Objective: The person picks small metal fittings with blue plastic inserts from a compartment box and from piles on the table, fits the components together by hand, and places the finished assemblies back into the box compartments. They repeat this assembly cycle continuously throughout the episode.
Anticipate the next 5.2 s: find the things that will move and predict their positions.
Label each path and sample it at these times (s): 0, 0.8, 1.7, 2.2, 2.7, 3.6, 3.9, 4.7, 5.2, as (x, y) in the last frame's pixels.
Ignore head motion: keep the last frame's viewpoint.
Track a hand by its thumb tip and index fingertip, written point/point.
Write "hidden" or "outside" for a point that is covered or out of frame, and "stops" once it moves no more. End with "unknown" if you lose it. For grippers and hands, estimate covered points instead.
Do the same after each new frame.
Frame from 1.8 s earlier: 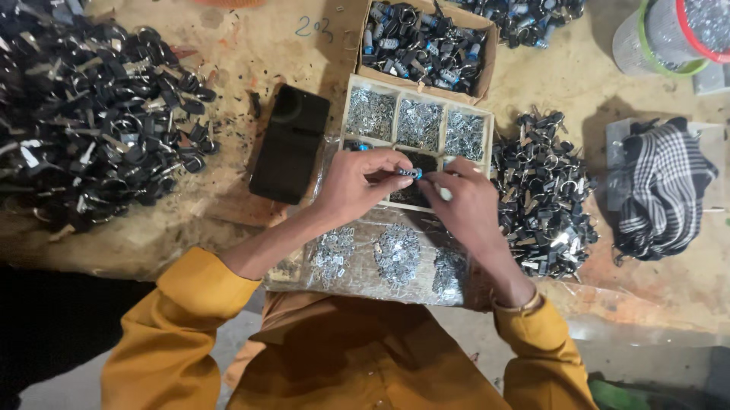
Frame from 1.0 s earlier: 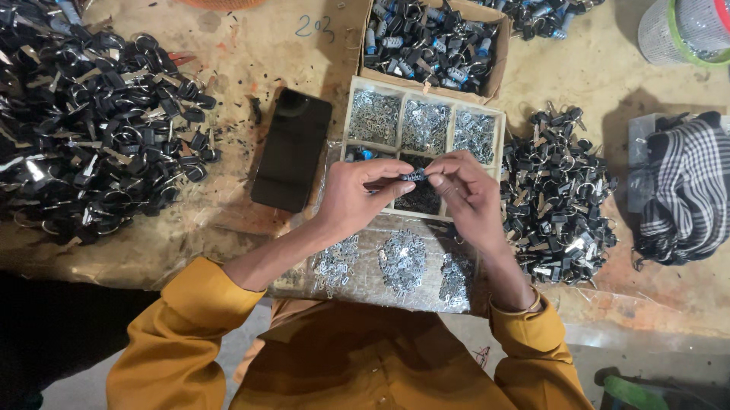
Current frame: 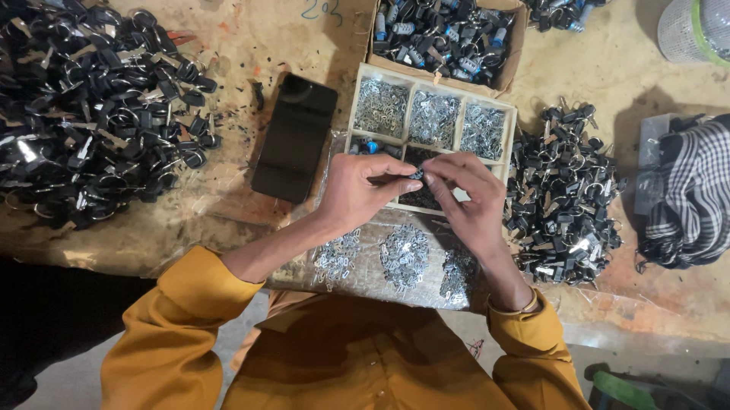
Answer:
lock cylinder with blue cap: (415, 174) (418, 165) (418, 162) (421, 158) (426, 161) (429, 151) stops
left hand: (414, 186)/(413, 170) (412, 177)/(412, 162) (418, 170)/(416, 155) (421, 167)/(420, 150) (421, 167)/(420, 156) (418, 159)/(419, 147) (420, 159)/(421, 147) (423, 160)/(422, 149) (419, 157)/(416, 147)
right hand: (430, 178)/(429, 163) (429, 169)/(431, 155) (429, 164)/(425, 153) (435, 159)/(455, 121) (439, 160)/(447, 134) (442, 147)/(448, 143) (442, 148)/(441, 142) (437, 149)/(436, 141) (480, 166)/(479, 150)

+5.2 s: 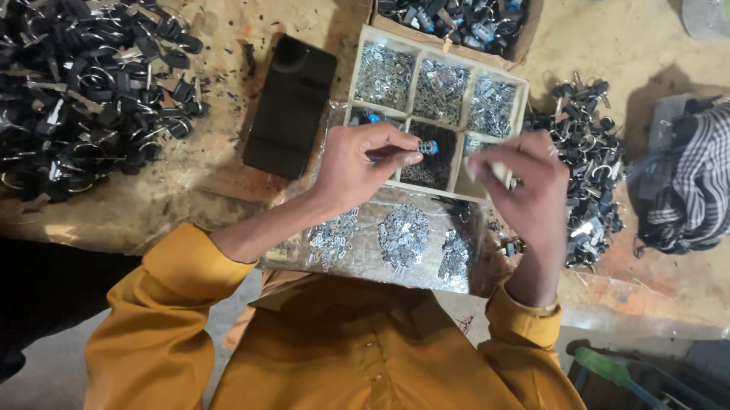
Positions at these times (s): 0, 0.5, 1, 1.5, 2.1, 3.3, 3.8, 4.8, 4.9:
lock cylinder with blue cap: (425, 148) (423, 197) (368, 295) (373, 295) (372, 293) (374, 290) (372, 291) (334, 293) (346, 294)
left hand: (415, 156)/(413, 146) (405, 205)/(407, 193) (359, 307)/(360, 288) (366, 306)/(365, 289) (360, 308)/(362, 295) (366, 301)/(366, 285) (359, 302)/(362, 287) (322, 304)/(325, 292) (334, 305)/(337, 293)
right hand: (477, 167)/(477, 151) (454, 249)/(464, 238) (418, 298)/(451, 264) (407, 305)/(409, 299) (377, 307)/(385, 298) (418, 304)/(425, 298) (389, 303)/(393, 295) (362, 308)/(366, 307) (381, 299)/(384, 296)

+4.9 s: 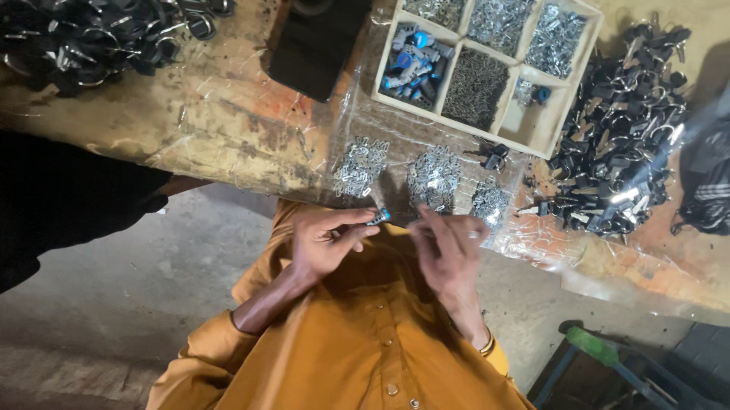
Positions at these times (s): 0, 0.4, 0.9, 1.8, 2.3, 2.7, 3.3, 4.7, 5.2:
lock cylinder with blue cap: (379, 216) (405, 218) (408, 218) (388, 214) (390, 213) (400, 217) (414, 219) stops
left hand: (365, 226)/(370, 215) (393, 229)/(398, 214) (391, 228)/(397, 216) (376, 225)/(379, 212) (379, 224)/(381, 210) (389, 228)/(393, 213) (398, 236)/(403, 224) (408, 233)/(410, 215) (400, 234)/(407, 217)
right hand: (413, 225)/(417, 221) (431, 227)/(431, 217) (413, 234)/(423, 224) (407, 232)/(408, 221) (435, 215)/(436, 205) (434, 227)/(439, 218) (419, 238)/(426, 235) (443, 244)/(448, 236) (421, 237)/(439, 226)

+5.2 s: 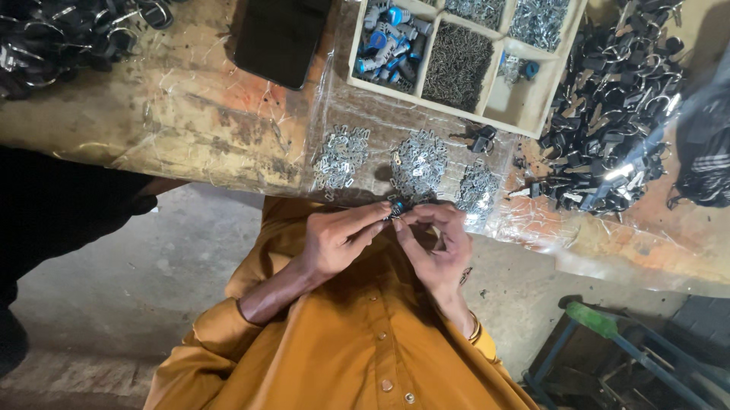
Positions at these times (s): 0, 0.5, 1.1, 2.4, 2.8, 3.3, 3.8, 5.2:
lock cylinder with blue cap: (395, 210) (391, 212) (389, 209) (399, 228) (399, 219) (393, 229) (399, 235) (382, 233)
black-headed keys on a ring: (480, 137) (480, 137) (480, 137) (478, 148) (519, 205) (411, 233) stops
left hand: (379, 224)/(385, 206) (378, 223)/(382, 206) (382, 226)/(381, 206) (393, 237)/(396, 223) (387, 222)/(383, 211) (391, 233)/(348, 224) (391, 233)/(346, 225) (377, 236)/(333, 231)
right hand: (402, 226)/(419, 214) (428, 229)/(442, 214) (412, 220)/(416, 214) (469, 157)/(484, 141) (533, 200)/(542, 191) (410, 241)/(421, 241) (410, 243)/(420, 240) (413, 255)/(415, 246)

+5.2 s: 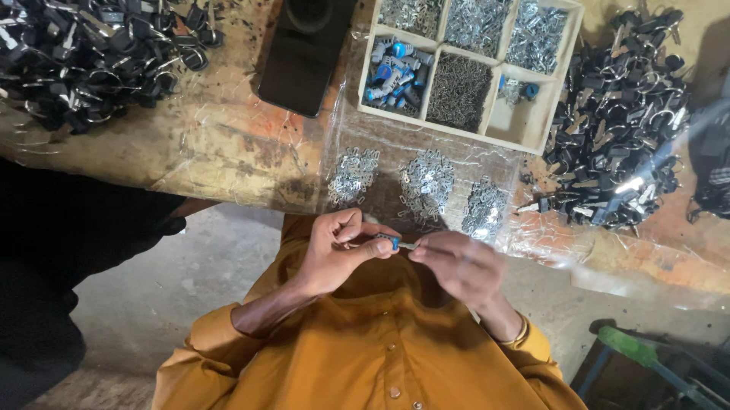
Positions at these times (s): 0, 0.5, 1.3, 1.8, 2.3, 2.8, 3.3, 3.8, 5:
lock cylinder with blue cap: (388, 241) (368, 226) (366, 214) (354, 211) (350, 209) (345, 211) (345, 209) (343, 219) (357, 249)
black-headed keys on a ring: (415, 247) (434, 233) (392, 227) (359, 217) (349, 213) (358, 224) (340, 217) (377, 230) (380, 251)
left hand: (383, 244)/(343, 240) (366, 234)/(358, 218) (358, 226)/(359, 210) (343, 226)/(348, 214) (336, 228)/(342, 209) (342, 223)/(336, 212) (334, 226)/(332, 218) (343, 231)/(336, 217) (348, 247)/(312, 246)
right hand: (416, 262)/(417, 252) (439, 232)/(444, 226) (383, 225)/(388, 212) (364, 221)/(362, 213) (357, 220)/(348, 214) (354, 222)/(359, 213) (351, 222)/(343, 215) (384, 224)/(377, 217) (389, 255)/(386, 246)

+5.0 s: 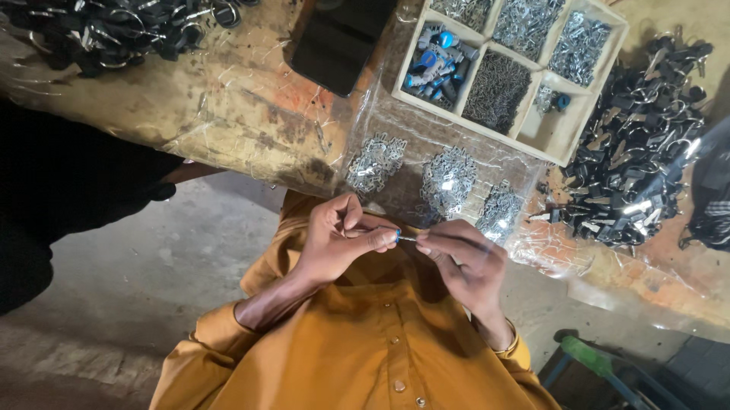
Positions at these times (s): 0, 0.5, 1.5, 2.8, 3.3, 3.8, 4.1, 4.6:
lock cylinder with blue cap: (394, 235) (395, 241) (397, 240) (402, 246) stops
black-headed keys on a ring: (415, 239) (414, 248) (416, 242) (422, 250) (426, 249) (424, 251) (419, 244) (425, 244)
left hand: (385, 232)/(348, 227) (391, 246)/(352, 239) (388, 245)/(396, 230) (392, 252)/(402, 237) (397, 249)/(405, 232) (396, 250)/(405, 236) (389, 248)/(399, 230) (385, 249)/(395, 233)
right hand: (422, 244)/(424, 235) (425, 256)/(421, 249) (420, 244)/(422, 240) (425, 255)/(431, 254) (428, 254)/(435, 254) (428, 257)/(434, 254) (421, 252)/(427, 242) (427, 250)/(428, 235)

